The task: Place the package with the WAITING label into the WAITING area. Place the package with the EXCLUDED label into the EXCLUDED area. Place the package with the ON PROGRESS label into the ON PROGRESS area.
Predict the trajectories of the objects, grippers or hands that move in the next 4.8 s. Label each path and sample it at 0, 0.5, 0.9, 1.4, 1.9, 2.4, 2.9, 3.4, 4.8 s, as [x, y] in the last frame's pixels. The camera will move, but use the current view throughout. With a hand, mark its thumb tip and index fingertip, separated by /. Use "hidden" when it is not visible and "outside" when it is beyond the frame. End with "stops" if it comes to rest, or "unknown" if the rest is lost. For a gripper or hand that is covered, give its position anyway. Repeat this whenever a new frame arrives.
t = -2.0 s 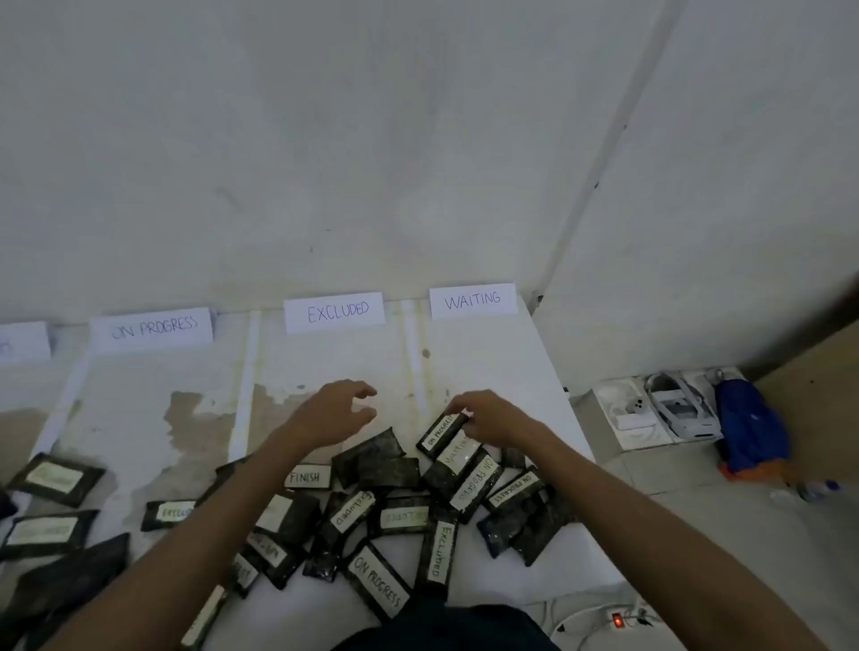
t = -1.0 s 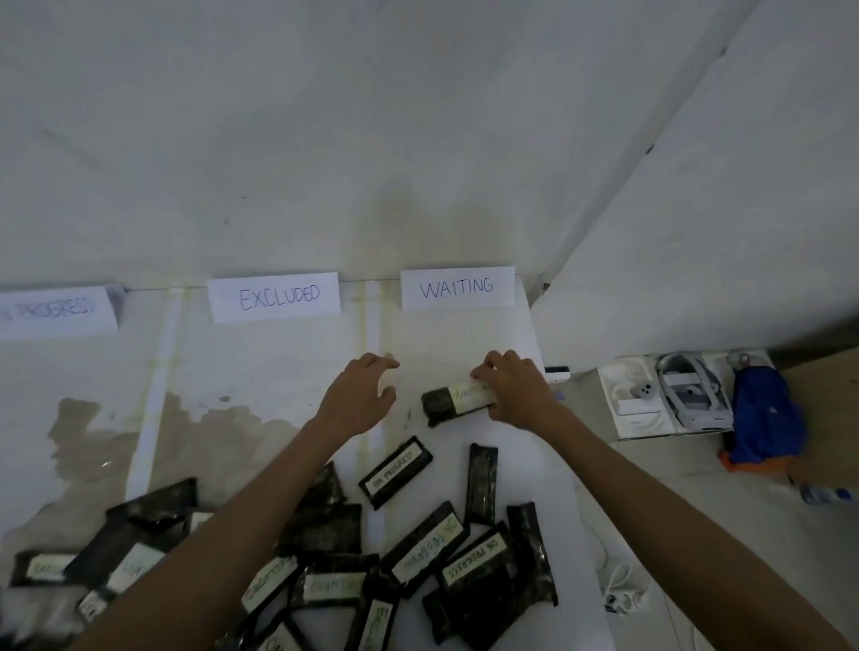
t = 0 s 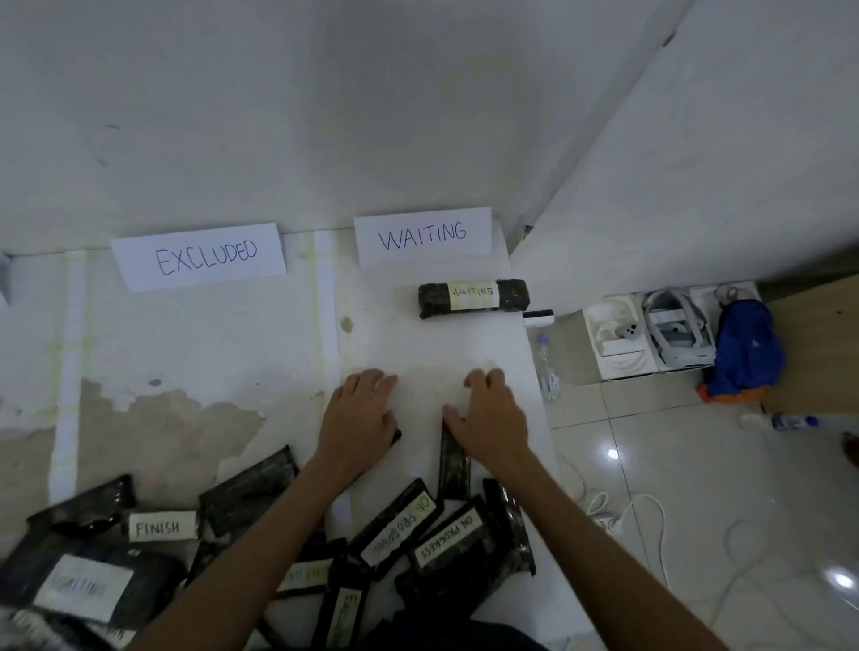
small black package labeled EXCLUDED: [455, 460] [441, 442] [413, 465] [307, 443] [274, 319] [262, 313] stops
small black package labeled ON PROGRESS: [361, 450] [361, 450] [361, 450] [361, 450] [361, 450] [361, 450] [359, 456] [198, 442] [2, 339]
left hand: [385, 415]/[390, 386] [397, 459]/[403, 422] [387, 471]/[380, 419] [263, 452]/[262, 433] [213, 349]/[202, 304] [214, 359]/[200, 314] [242, 455]/[252, 421] [56, 495]/[69, 456] outside
right hand: [445, 407]/[469, 384] [443, 437]/[441, 410] [399, 456]/[404, 433] [322, 482]/[315, 434] [296, 329]/[283, 304] [293, 333]/[276, 297] [399, 461]/[355, 445] [220, 464]/[193, 424] [66, 417]/[33, 399]

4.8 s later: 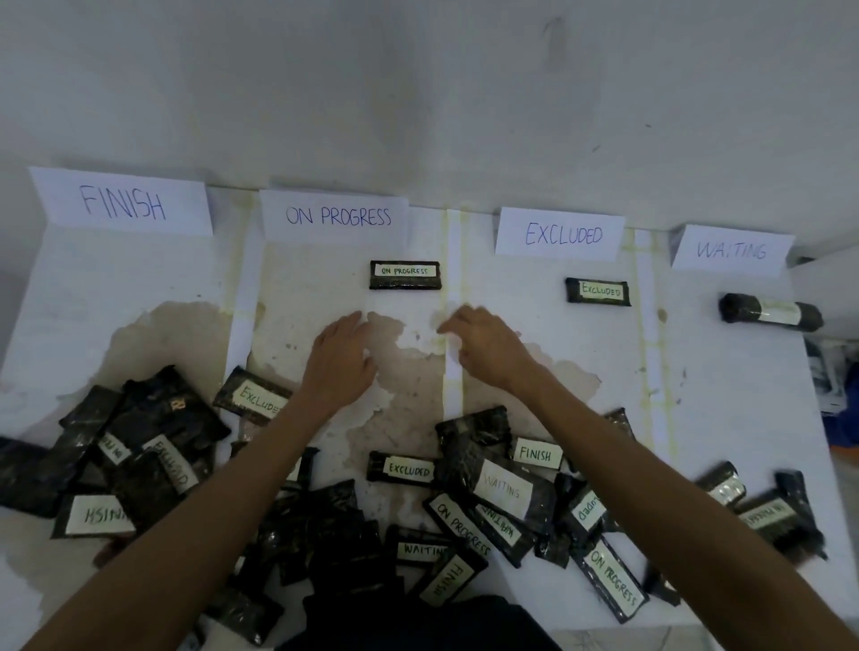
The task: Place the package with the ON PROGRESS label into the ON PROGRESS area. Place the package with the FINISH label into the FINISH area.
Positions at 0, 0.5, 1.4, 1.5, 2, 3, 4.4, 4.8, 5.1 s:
black package labeled FINISH: [474, 428] [464, 436] [474, 415] [464, 413] [381, 415] [177, 260] stops
black package labeled EXCLUDED: [258, 399] [258, 399] [258, 399] [258, 399] [258, 399] [260, 398] [489, 299] [507, 286] [511, 287]
left hand: [369, 355]/[364, 318] [385, 462]/[388, 422] [413, 450]/[425, 418] [422, 446]/[425, 411] [398, 433]/[375, 387] [176, 285]/[178, 242] [420, 344]/[430, 311] [466, 334]/[483, 310] [471, 375]/[484, 348]
right hand: [471, 349]/[442, 329] [498, 435]/[473, 414] [493, 426]/[477, 406] [484, 429]/[473, 409] [382, 467]/[375, 434] [248, 407]/[257, 372] [504, 322]/[489, 291] [522, 308]/[507, 279] [522, 379]/[509, 350]

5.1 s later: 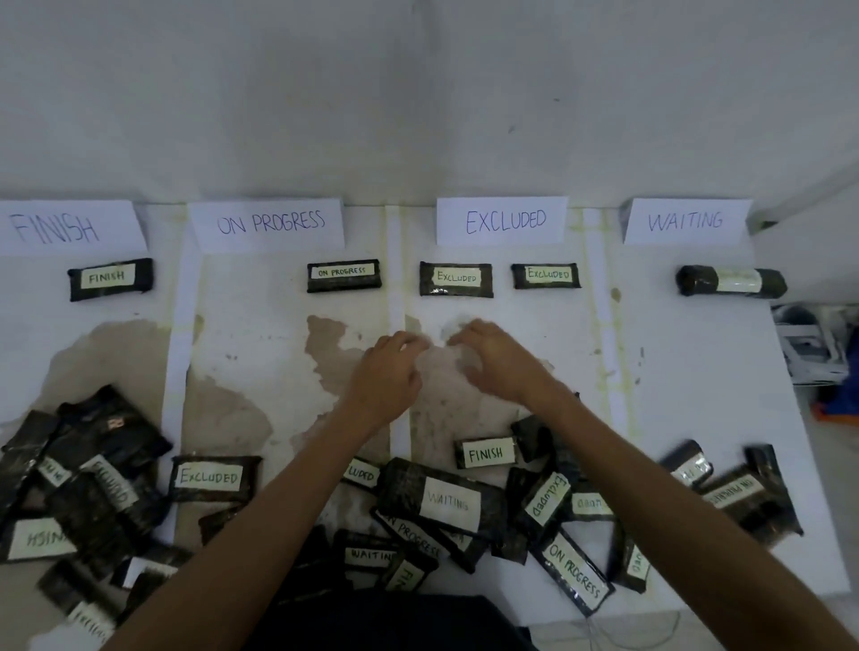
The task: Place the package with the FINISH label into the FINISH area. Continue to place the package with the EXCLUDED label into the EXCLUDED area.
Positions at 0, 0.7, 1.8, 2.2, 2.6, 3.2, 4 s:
small black package labeled FINISH: [486, 452] [442, 417] [64, 332] [48, 293] [38, 299] [44, 295] [44, 295]
black FINISH package with orange sticker: [118, 424] [118, 424] [118, 424] [118, 424] [118, 424] [100, 427] [93, 406]
left hand: [412, 371]/[425, 343] [355, 446]/[356, 403] [7, 389]/[3, 351] [15, 366]/[5, 336] [16, 370]/[10, 341] [38, 436]/[49, 404] [77, 428]/[66, 379]
right hand: [465, 371]/[450, 343] [456, 442]/[445, 401] [59, 346]/[51, 319] [47, 311]/[41, 287] [39, 322]/[14, 289] [86, 427]/[76, 412] [100, 404]/[112, 383]

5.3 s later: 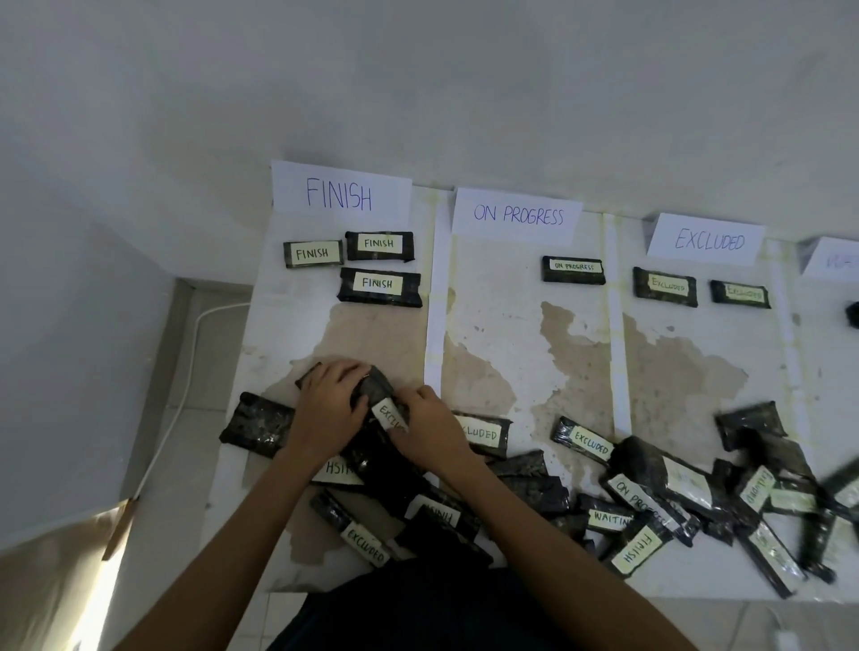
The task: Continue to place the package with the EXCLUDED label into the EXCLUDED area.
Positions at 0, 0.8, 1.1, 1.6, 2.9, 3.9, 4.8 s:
long black package labeled EXCLUDED: [388, 413] [536, 364] [622, 357] [668, 324] stops
small black package labeled EXCLUDED: [587, 440] [587, 440] [587, 440] [587, 440] [644, 356] [750, 334] [750, 334]
left hand: [361, 398]/[363, 372] [475, 359]/[472, 331] [557, 363]/[557, 334] [623, 350]/[612, 328] [649, 371]/[615, 350] [698, 397]/[694, 374] [732, 418]/[708, 380]
right hand: [389, 427]/[397, 388] [546, 392]/[540, 352] [641, 378]/[628, 349] [683, 343]/[672, 319] [649, 376]/[645, 344] [769, 395]/[745, 367] [761, 453]/[762, 408]

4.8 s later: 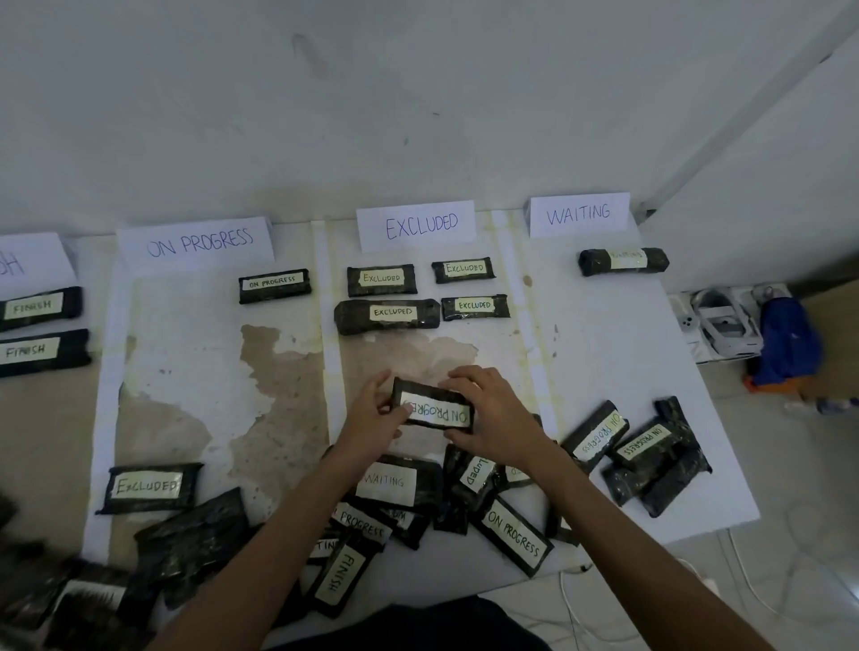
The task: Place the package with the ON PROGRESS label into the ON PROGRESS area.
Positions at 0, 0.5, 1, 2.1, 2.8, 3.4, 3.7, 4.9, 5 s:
wide black package labeled ON PROGRESS: [434, 407] [387, 398] [263, 361] [190, 300] stops
wide black package labeled EXCLUDED: [150, 487] [150, 487] [150, 487] [150, 487] [151, 469] [368, 369] [382, 362] stops
large black package labeled WAITING: [389, 483] [389, 483] [389, 483] [389, 483] [389, 483] [389, 483] [389, 483] [483, 381] [515, 364]
left hand: [408, 403]/[393, 368] [388, 393]/[382, 355] [253, 402]/[250, 339] [162, 346]/[168, 312] [129, 449]/[127, 423] [294, 404]/[302, 371] [323, 397]/[325, 369] [398, 401]/[394, 369] [430, 393]/[426, 361]
right hand: [447, 432]/[442, 385] [392, 407]/[399, 396] [291, 383]/[301, 360] [224, 400]/[216, 375] [175, 499]/[172, 444] [380, 394]/[371, 352] [398, 387]/[384, 344] [488, 418]/[477, 343] [526, 401]/[511, 333]

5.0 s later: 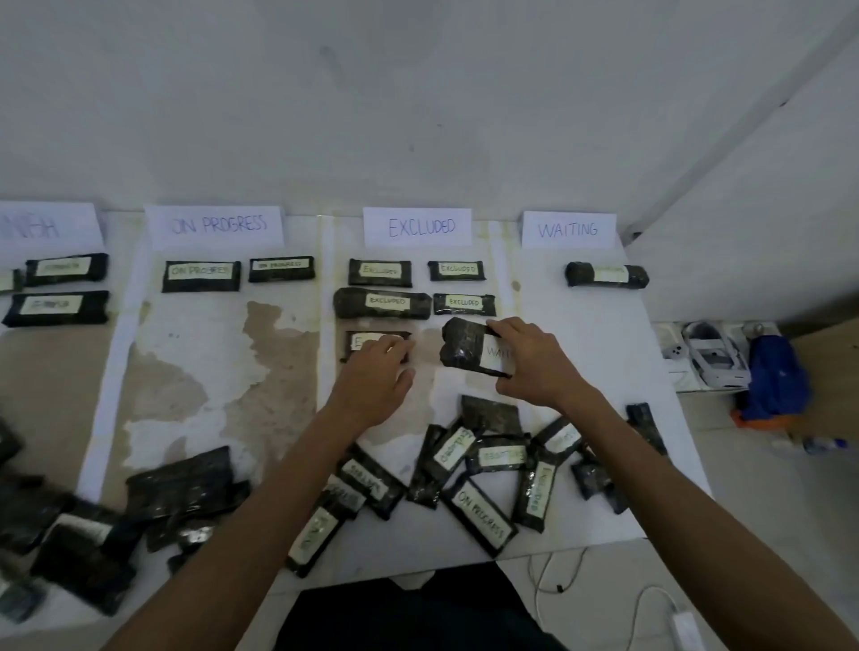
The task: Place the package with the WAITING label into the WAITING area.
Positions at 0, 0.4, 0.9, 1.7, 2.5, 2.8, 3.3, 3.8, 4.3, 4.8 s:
large black package labeled WAITING: [491, 350] [592, 328] [616, 310] stops
black package labeled ON PROGRESS in green: [560, 439] [560, 439] [560, 439] [565, 434] [569, 376] [542, 368] [409, 346] [298, 326] [266, 303] [263, 304]
left hand: [409, 367]/[409, 341] [520, 353]/[515, 330] [558, 338]/[558, 317] [579, 424]/[573, 395] [567, 363]/[555, 353] [534, 358]/[522, 345] [368, 369]/[352, 345] [243, 363]/[235, 336] [221, 339]/[217, 309] [202, 367]/[206, 346]
right hand: [498, 384]/[490, 323] [601, 352]/[586, 305] [619, 327]/[606, 292] [607, 401]/[603, 366] [589, 388]/[592, 353] [543, 396]/[546, 355] [424, 374]/[417, 328] [320, 346]/[309, 307] [287, 320]/[276, 287] [276, 332]/[272, 301]

